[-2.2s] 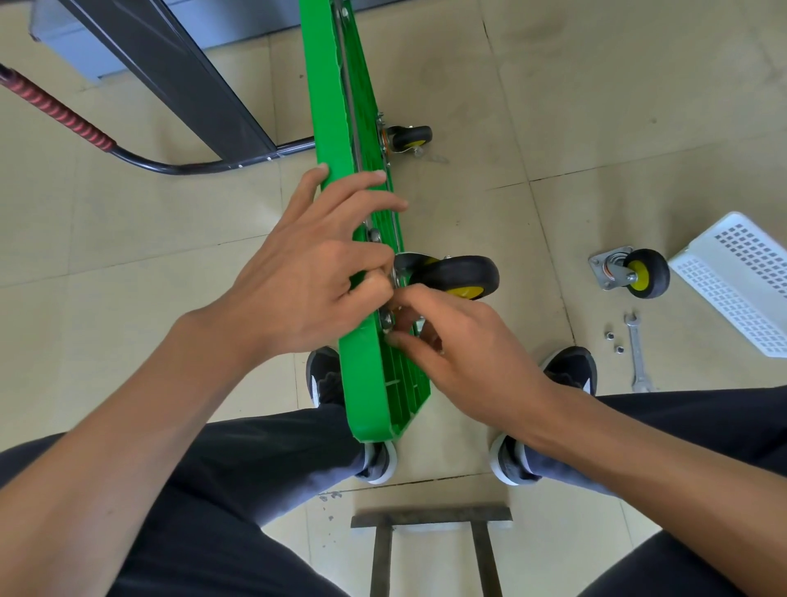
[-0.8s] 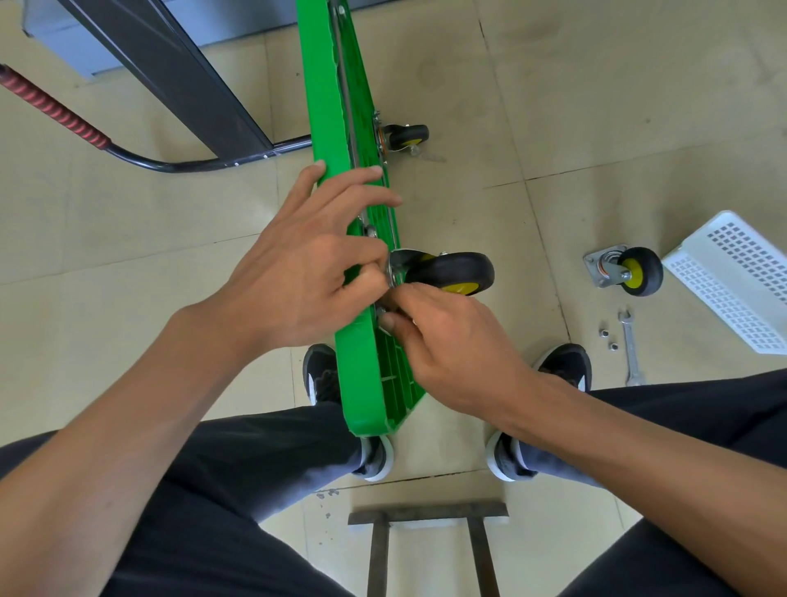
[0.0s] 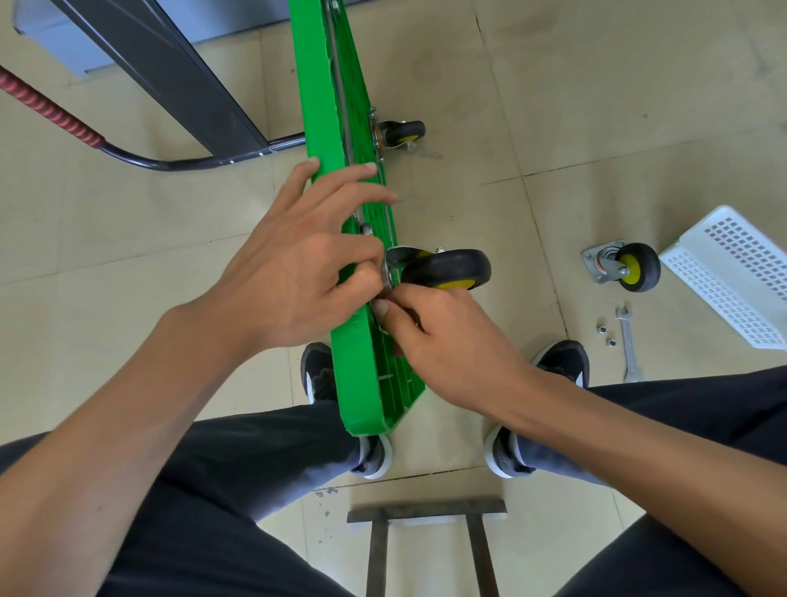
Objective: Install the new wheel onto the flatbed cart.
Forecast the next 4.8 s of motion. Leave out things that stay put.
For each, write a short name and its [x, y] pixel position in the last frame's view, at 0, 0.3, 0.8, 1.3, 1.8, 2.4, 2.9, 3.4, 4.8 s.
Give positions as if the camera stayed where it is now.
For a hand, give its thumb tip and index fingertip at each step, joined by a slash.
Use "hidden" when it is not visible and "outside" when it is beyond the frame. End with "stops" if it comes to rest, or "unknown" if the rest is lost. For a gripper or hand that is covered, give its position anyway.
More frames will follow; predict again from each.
small silver hex nut: [601, 329] [601, 329] [601, 329] [601, 329] [601, 329] [601, 329] [604, 324] hidden [413, 322]
left hand: [370, 262]/[369, 289] [370, 260]/[369, 289] [383, 244]/[388, 269] [629, 203]/[622, 184] [666, 259]/[670, 242] [594, 303]/[602, 293] [592, 311]/[601, 303] [637, 267]/[646, 251] [378, 272]/[374, 295]
right hand: [378, 297]/[387, 328] [377, 307]/[389, 322] [437, 288]/[433, 300] [709, 161]/[696, 167] [719, 259]/[709, 245] [611, 333]/[608, 328] [611, 320]/[611, 324] [681, 238]/[680, 234] [417, 332]/[415, 321]

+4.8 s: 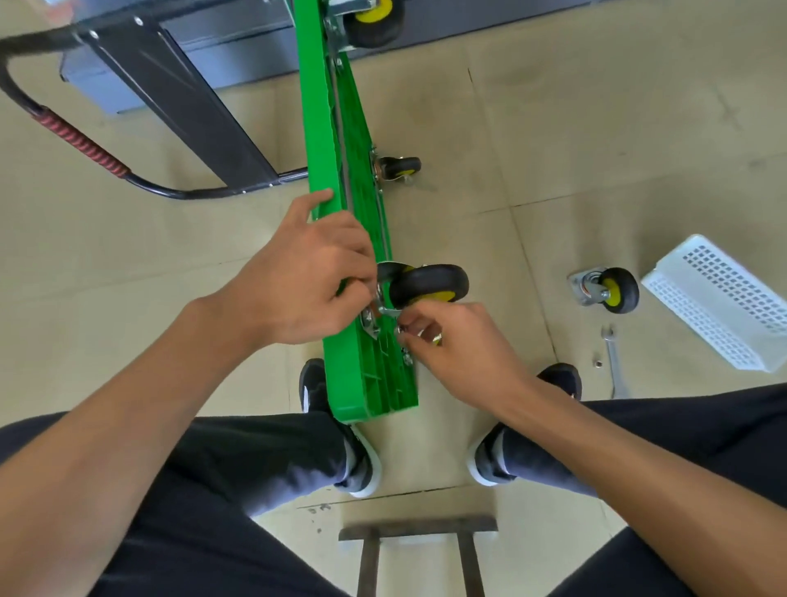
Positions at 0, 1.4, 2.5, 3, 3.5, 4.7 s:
small silver hex nut: [398, 329] [377, 330] stops
left hand: [363, 278]/[361, 300] [361, 263]/[353, 290] stops
right hand: [401, 337]/[400, 327] [381, 325]/[378, 335] [383, 325]/[384, 336] [381, 331]/[381, 329] [380, 323]/[378, 339] [400, 333]/[389, 350]

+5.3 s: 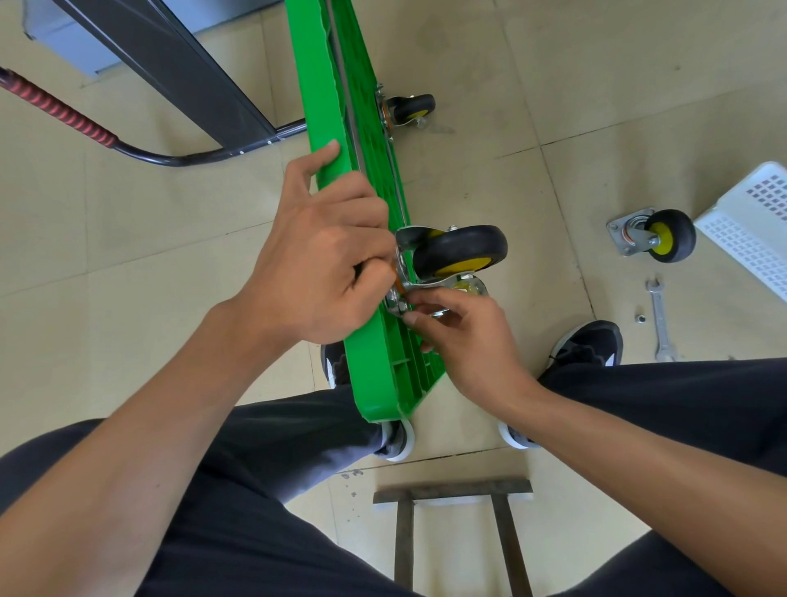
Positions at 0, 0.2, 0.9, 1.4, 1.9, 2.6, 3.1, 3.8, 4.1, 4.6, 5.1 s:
left hand: [376, 234]/[366, 266] [377, 235]/[366, 266] [377, 235]/[368, 268] [375, 236]/[367, 268] [377, 237]/[368, 268] [377, 235]/[367, 267] [377, 236]/[366, 270] [378, 239]/[368, 270] [377, 239]/[367, 271] [380, 247]/[386, 272] [549, 189]/[552, 180]
right hand: [409, 312]/[401, 301] [406, 308]/[400, 309] [402, 293]/[413, 332] [408, 309]/[403, 305] [405, 299]/[403, 310] [409, 310]/[405, 299] [406, 309]/[402, 301] [400, 301]/[402, 324] [398, 301]/[402, 323] [423, 317]/[419, 331] [575, 214]/[560, 230]

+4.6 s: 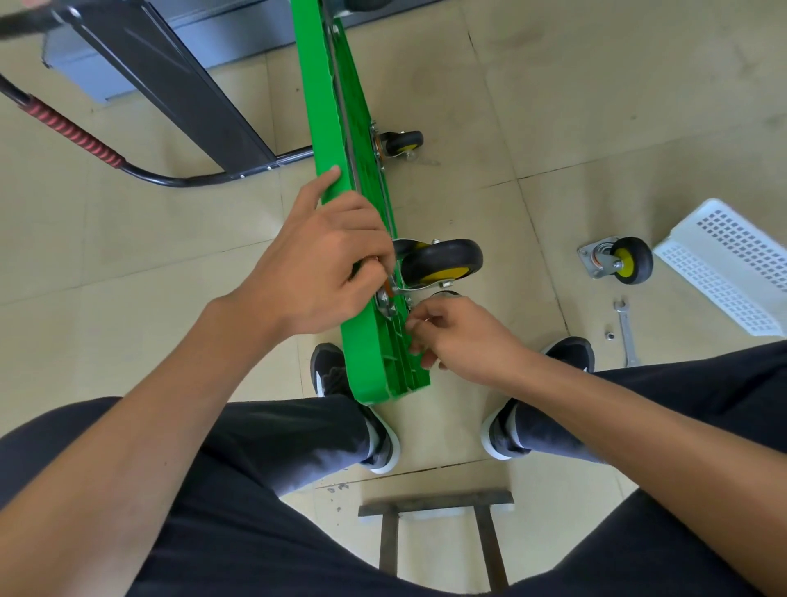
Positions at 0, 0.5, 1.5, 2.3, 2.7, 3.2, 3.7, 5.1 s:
small silver hex nut: [609, 336] [609, 336] [609, 336] [610, 335] [631, 298] [709, 143] [527, 114] [385, 233]
left hand: [373, 252]/[378, 275] [510, 206]/[516, 201] [622, 282]/[627, 276] [592, 309]/[599, 306] [614, 290]/[623, 285] [634, 208]/[644, 188] [467, 188]/[481, 160] [357, 207]/[369, 229]
right hand: [409, 320]/[405, 333] [536, 229]/[525, 243] [644, 316]/[639, 316] [615, 334]/[615, 334] [631, 301]/[633, 297] [703, 152]/[702, 140] [525, 122]/[523, 112] [379, 244]/[385, 236]

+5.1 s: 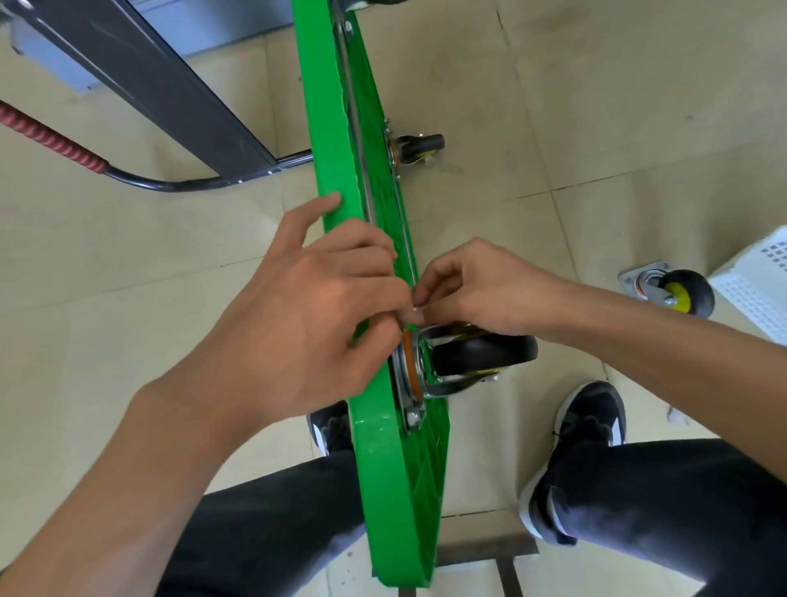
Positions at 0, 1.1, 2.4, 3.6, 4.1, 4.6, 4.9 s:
small silver hex nut: [414, 309] [407, 322] stops
left hand: [386, 308]/[400, 331] [382, 316]/[391, 342] [383, 312]/[387, 339] stops
right hand: [406, 320]/[413, 309] [395, 326]/[407, 320] [401, 317]/[406, 323] [402, 323]/[406, 323] [400, 286]/[412, 320] [398, 282]/[407, 323] [395, 307]/[408, 320]

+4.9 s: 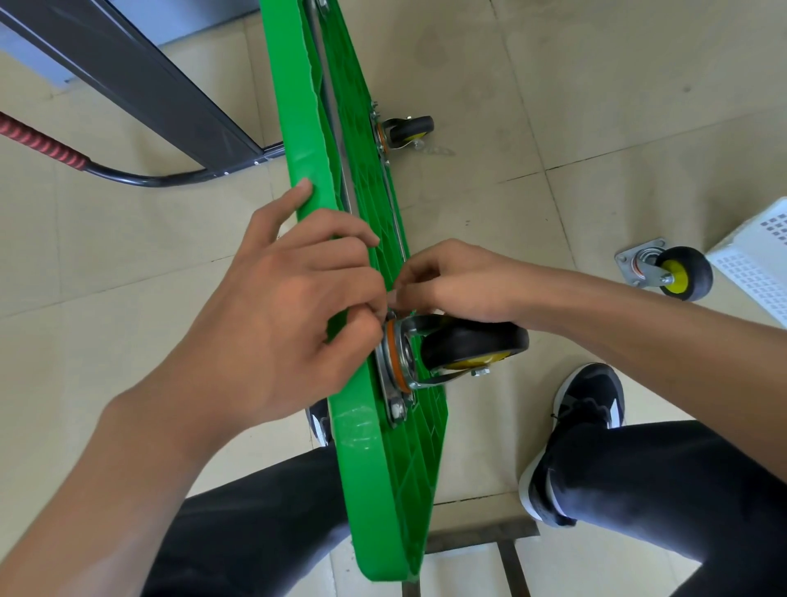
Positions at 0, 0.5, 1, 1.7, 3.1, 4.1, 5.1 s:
right hand: [380, 296]/[395, 309] [383, 296]/[415, 321] [385, 307]/[407, 326] [384, 312]/[388, 314] [379, 304]/[401, 324] [381, 306]/[408, 325] [386, 313]/[409, 321]

